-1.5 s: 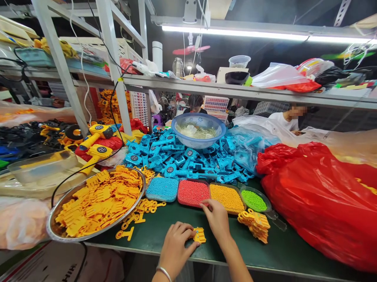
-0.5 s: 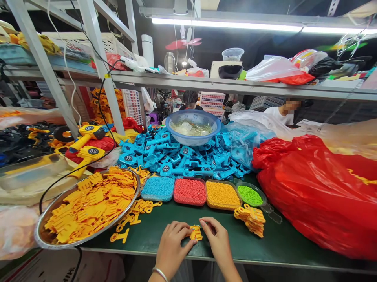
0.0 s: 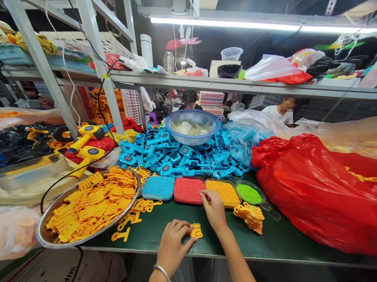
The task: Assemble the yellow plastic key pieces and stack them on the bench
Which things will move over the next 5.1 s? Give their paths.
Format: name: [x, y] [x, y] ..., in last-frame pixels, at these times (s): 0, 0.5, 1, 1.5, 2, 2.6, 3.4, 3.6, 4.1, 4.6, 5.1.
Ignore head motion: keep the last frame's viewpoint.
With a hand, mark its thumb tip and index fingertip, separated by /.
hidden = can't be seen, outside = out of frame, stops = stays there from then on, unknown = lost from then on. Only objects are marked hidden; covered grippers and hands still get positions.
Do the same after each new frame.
right hand: [202, 194]/[199, 195] [218, 189]/[215, 190] [219, 192]/[218, 196] [218, 190]/[217, 192] [198, 228]/[193, 229] [199, 226]/[194, 224] [253, 187]/[249, 187] [251, 193]/[249, 194] [251, 191]/[250, 193] [225, 217]/[221, 217] [199, 231]/[192, 227]

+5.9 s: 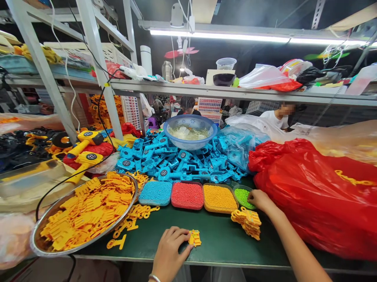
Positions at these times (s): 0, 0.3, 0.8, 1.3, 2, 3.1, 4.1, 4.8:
clear plastic cover: [271, 219] [271, 219] [271, 219] [271, 219] [270, 216] [225, 252] [195, 237] [194, 238]
left hand: [191, 244]/[192, 241] [191, 244]/[191, 241] [192, 243]/[193, 240] [191, 243]/[192, 240] [191, 242]/[191, 238] [191, 243]/[191, 241] [186, 239]/[192, 231] [184, 239]/[192, 232]
right hand: [251, 201]/[249, 203] [250, 193]/[249, 194] [193, 233]/[190, 238] [221, 227]/[217, 224] [273, 219]/[265, 210] [228, 246]/[218, 238] [197, 241]/[192, 229] [194, 242]/[190, 232]

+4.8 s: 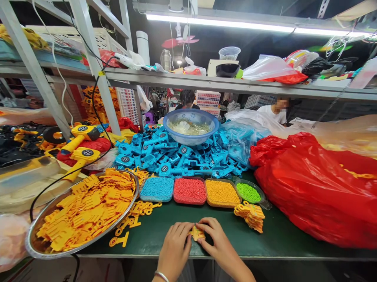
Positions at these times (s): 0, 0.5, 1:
yellow plastic key piece: [197, 233] [196, 234] [202, 254]
clear plastic cover: [198, 233] [198, 234] [203, 255]
left hand: [189, 235]/[196, 227] [197, 252]/[201, 230] [203, 261]/[202, 250]
right hand: [199, 237]/[194, 227] [202, 257]/[197, 231] [211, 261]/[203, 250]

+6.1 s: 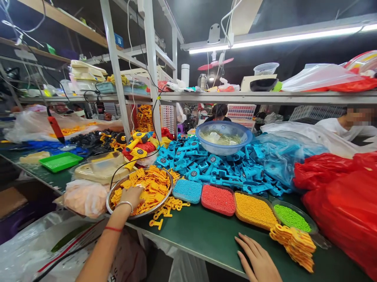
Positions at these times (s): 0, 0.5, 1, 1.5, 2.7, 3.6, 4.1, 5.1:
yellow plastic key piece: hidden [181, 204] [227, 237] [227, 238] [226, 235] [227, 235] [226, 236] [221, 239]
left hand: [144, 196]/[147, 190] [178, 204]/[181, 205] [219, 237]/[228, 243] [221, 239]/[225, 234] [218, 228]/[217, 226] [217, 232]/[229, 233] [215, 234]/[225, 238] [221, 244]/[224, 240]
right hand: [238, 254]/[234, 238] [237, 250]/[234, 237] [239, 253]/[228, 239] [234, 254]/[230, 246] [233, 245]/[230, 243] [232, 244]/[229, 242] [232, 244]/[229, 243] [191, 190]/[193, 187]

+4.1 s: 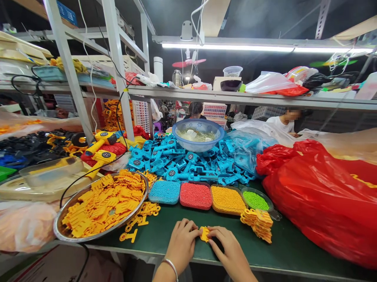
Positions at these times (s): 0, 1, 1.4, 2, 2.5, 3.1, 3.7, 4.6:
left hand: [194, 235]/[203, 236] [200, 243]/[202, 238] [200, 240]/[203, 238] [201, 240]/[204, 236] [202, 238]/[203, 233] stops
right hand: [210, 240]/[207, 240] [169, 192]/[171, 189] [171, 195]/[173, 192] [197, 211]/[198, 216] [204, 228]/[199, 230] [204, 228]/[199, 227] [209, 224]/[203, 225] [189, 187]/[186, 188]

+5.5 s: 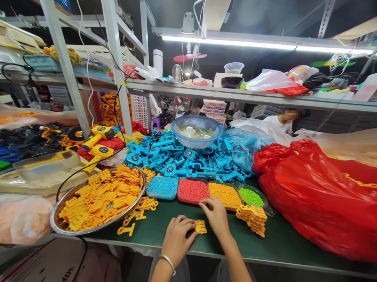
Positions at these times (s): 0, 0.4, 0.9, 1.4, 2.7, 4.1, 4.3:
right hand: [200, 202]/[200, 204] [201, 223]/[197, 223] [206, 216]/[204, 222] [204, 219]/[199, 217] [212, 203]/[212, 206] [222, 197]/[219, 198] [222, 196]/[220, 197]

